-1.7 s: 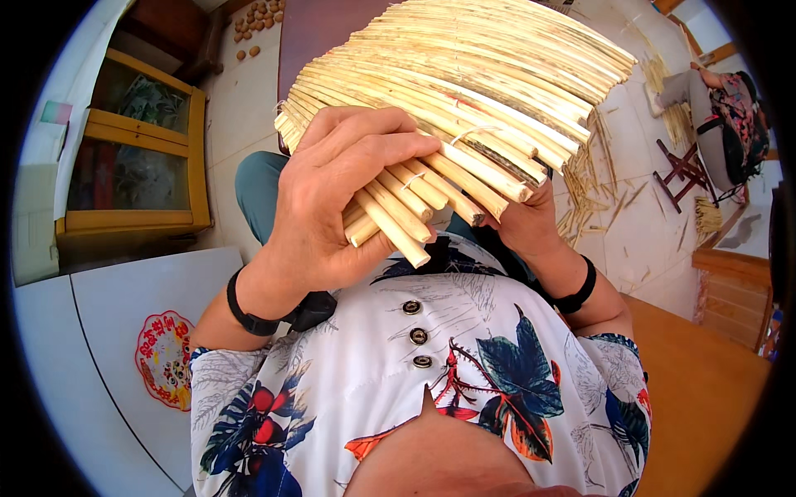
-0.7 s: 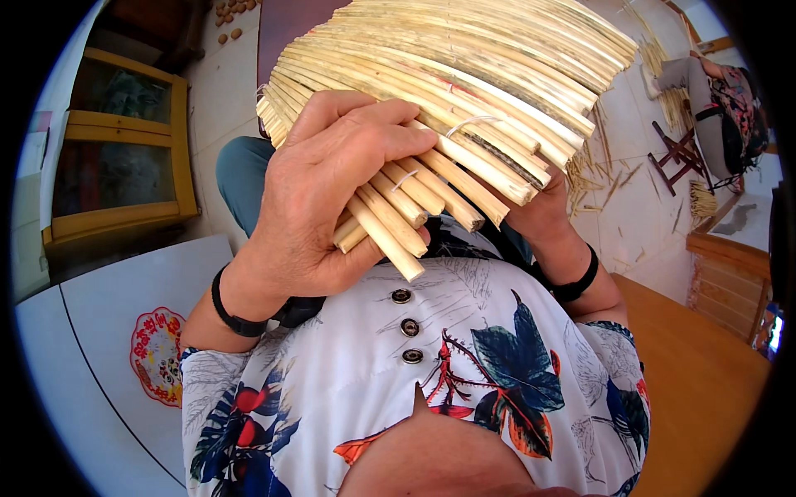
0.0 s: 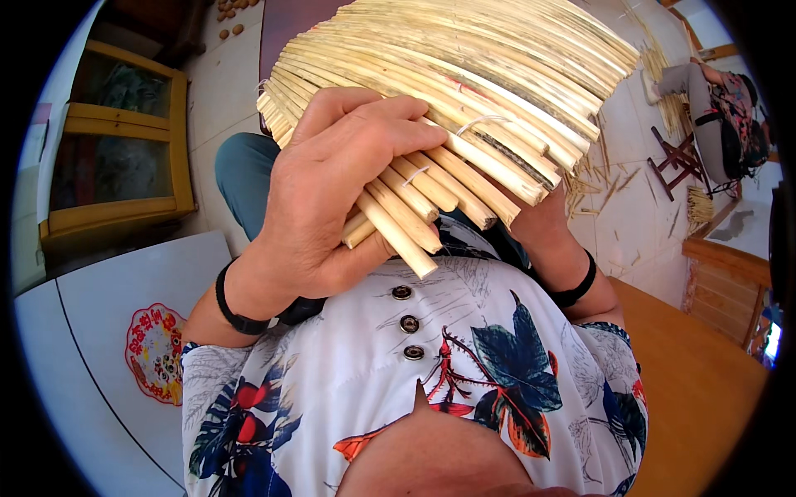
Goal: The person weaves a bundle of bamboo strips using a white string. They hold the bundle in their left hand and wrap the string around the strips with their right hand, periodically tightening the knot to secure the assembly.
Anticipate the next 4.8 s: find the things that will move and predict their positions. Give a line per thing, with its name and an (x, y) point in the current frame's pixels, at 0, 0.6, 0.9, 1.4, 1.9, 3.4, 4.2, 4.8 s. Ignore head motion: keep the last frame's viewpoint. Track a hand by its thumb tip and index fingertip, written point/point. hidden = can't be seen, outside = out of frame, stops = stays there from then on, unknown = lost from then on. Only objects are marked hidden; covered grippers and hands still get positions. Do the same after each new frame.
left hand: (425, 240)/(429, 138) (423, 246)/(432, 142) (418, 242)/(431, 140) (419, 242)/(437, 139) (416, 236)/(436, 136) (407, 230)/(436, 126) (412, 236)/(439, 129) (410, 237)/(439, 134)
right hand: (472, 168)/(462, 139) (495, 186)/(492, 144) (496, 170)/(492, 132) (480, 165)/(478, 124) (476, 158)/(471, 116) (527, 140)/(475, 110) (536, 134)/(468, 100) (516, 139)/(465, 108)

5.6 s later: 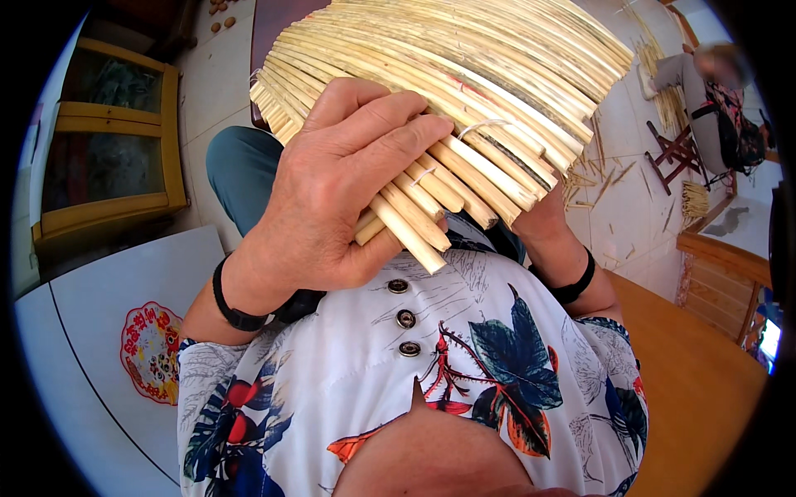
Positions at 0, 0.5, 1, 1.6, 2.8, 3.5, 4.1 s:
mat of bamboo strips: (444, 89) (446, 89) (446, 89) (444, 84) (439, 80) (431, 63) (413, 67)
left hand: (411, 227)/(444, 124) (413, 223)/(447, 120) (408, 230)/(444, 119) (406, 226)/(440, 119) (422, 213)/(453, 118) (401, 182)/(426, 105) (389, 183)/(413, 122)
right hand: (458, 183)/(474, 118) (472, 168)/(462, 132) (535, 134)/(476, 103) (518, 132)/(462, 101) (507, 130)/(478, 99) (479, 112)/(458, 92) (456, 113)/(439, 93)

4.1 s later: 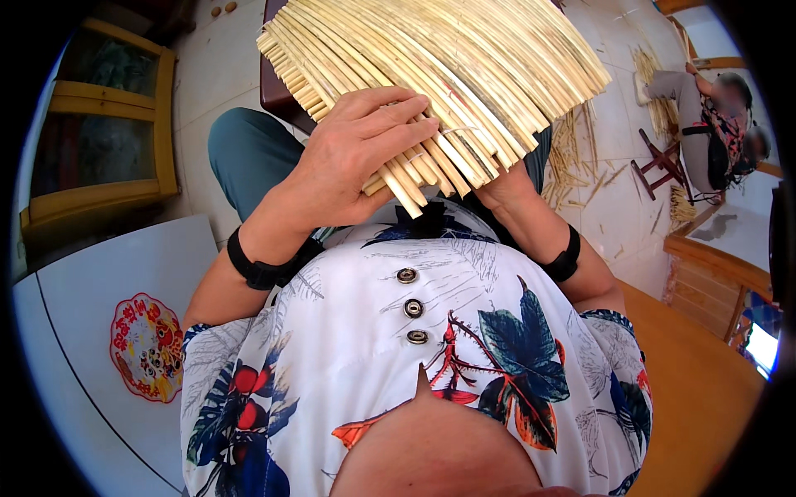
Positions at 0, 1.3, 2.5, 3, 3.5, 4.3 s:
mat of bamboo strips: (435, 68) (440, 72) (455, 83) (449, 54) (448, 54) (443, 43)
white string: (458, 129) (445, 141) hidden (536, 91) (546, 81) (540, 61)
left hand: (405, 179)/(435, 123) (403, 169)/(427, 139) (407, 165)/(446, 141) (362, 114)/(408, 93) (378, 116)/(428, 112) (387, 117)/(435, 111)
right hand: (470, 116)/(453, 94) (442, 131)/(445, 123) unknown

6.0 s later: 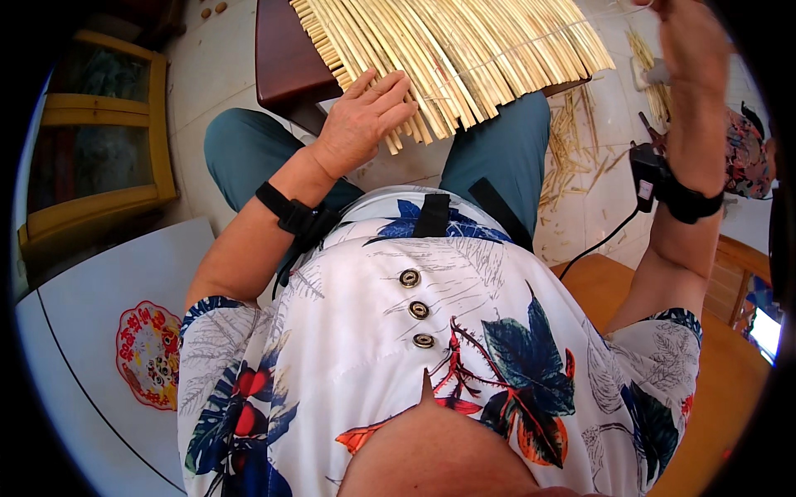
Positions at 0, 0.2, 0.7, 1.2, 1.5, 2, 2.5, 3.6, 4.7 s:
mat of bamboo strips: (448, 43) (442, 46) (447, 44) (450, 44) (450, 43) (458, 42) (461, 38) outside outside
white string: (535, 40) (475, 78) (439, 95) (438, 96) (438, 94) (439, 93) (449, 89) outside outside
left hand: (377, 116)/(411, 105) (376, 117)/(409, 104) (378, 115)/(402, 105) (381, 114)/(405, 105) (381, 113)/(406, 104) (388, 114)/(411, 106) (398, 107)/(422, 100) unknown
right hand: outside (512, 12)/(500, 12) (450, 89)/(450, 83) (448, 88)/(452, 85) (451, 85)/(454, 84) (458, 86)/(452, 84) (465, 80)/(459, 79) unknown

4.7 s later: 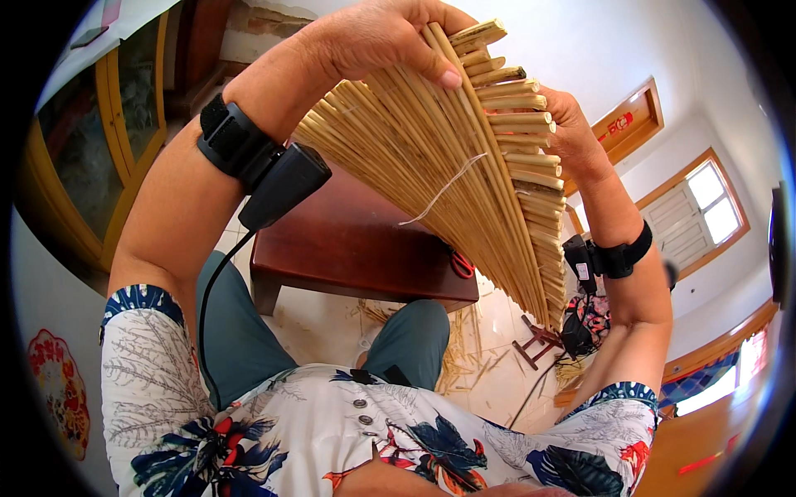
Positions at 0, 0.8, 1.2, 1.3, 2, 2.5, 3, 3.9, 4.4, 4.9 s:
mat of bamboo strips: (450, 162) (449, 154) (447, 158) (453, 162) (458, 177) (460, 181) (455, 178) (450, 194) (435, 181) (414, 142)
white string: (448, 186) (443, 181) (442, 191) (447, 196) (447, 209) (445, 212) (445, 208) (438, 229) (414, 197) (426, 105)
left hand: (450, 82)/(486, 71) (448, 58)/(470, 45) (449, 65)/(476, 39) (452, 68)/(481, 40) (460, 85)/(484, 56) (461, 90)/(486, 60) (451, 96)/(472, 71) (442, 121)/(454, 92) (392, 93)/(409, 62) (385, 20)/(380, 15)
right hand: (512, 116)/(489, 96) (505, 100)/(485, 84) (505, 100)/(487, 84) (508, 104)/(489, 88) (509, 125)/(489, 107) (502, 138)/(484, 116) (495, 132)/(490, 97) (471, 167)/(474, 104) (486, 105)/(467, 74) (496, 74)/(504, 36)

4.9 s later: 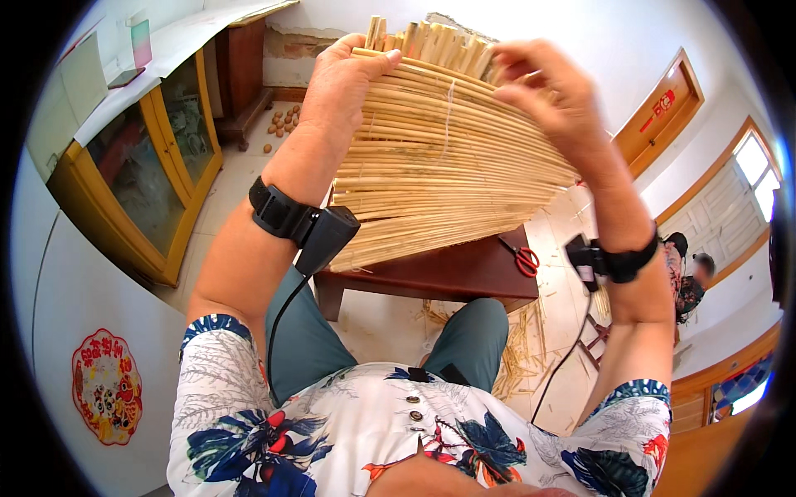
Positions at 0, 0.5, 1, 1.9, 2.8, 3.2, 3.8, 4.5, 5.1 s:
mat of bamboo strips: (442, 155) (429, 151) (416, 144) (444, 138) (437, 158) (442, 154) (445, 150) (460, 144) (455, 126)
white string: (448, 122) (406, 122) (390, 134) (406, 136) (481, 136) (485, 134) (488, 130) (415, 169) (393, 161)
left hand: (399, 51)/(394, 46) (377, 79)/(369, 72) (361, 86)/(345, 82) (385, 89)/(363, 78) (359, 87)/(346, 74) (356, 85)/(345, 67) (356, 85)/(345, 67) (366, 83)/(353, 62) (367, 76)/(357, 52)
right hand: (501, 87)/(500, 50) (394, 88)/(397, 79) (379, 90)/(386, 87) (409, 106)/(409, 98) (655, 243)/(652, 239) (663, 221)/(652, 215) (667, 249)/(662, 238) (483, 132)/(481, 131) (447, 102)/(448, 106)

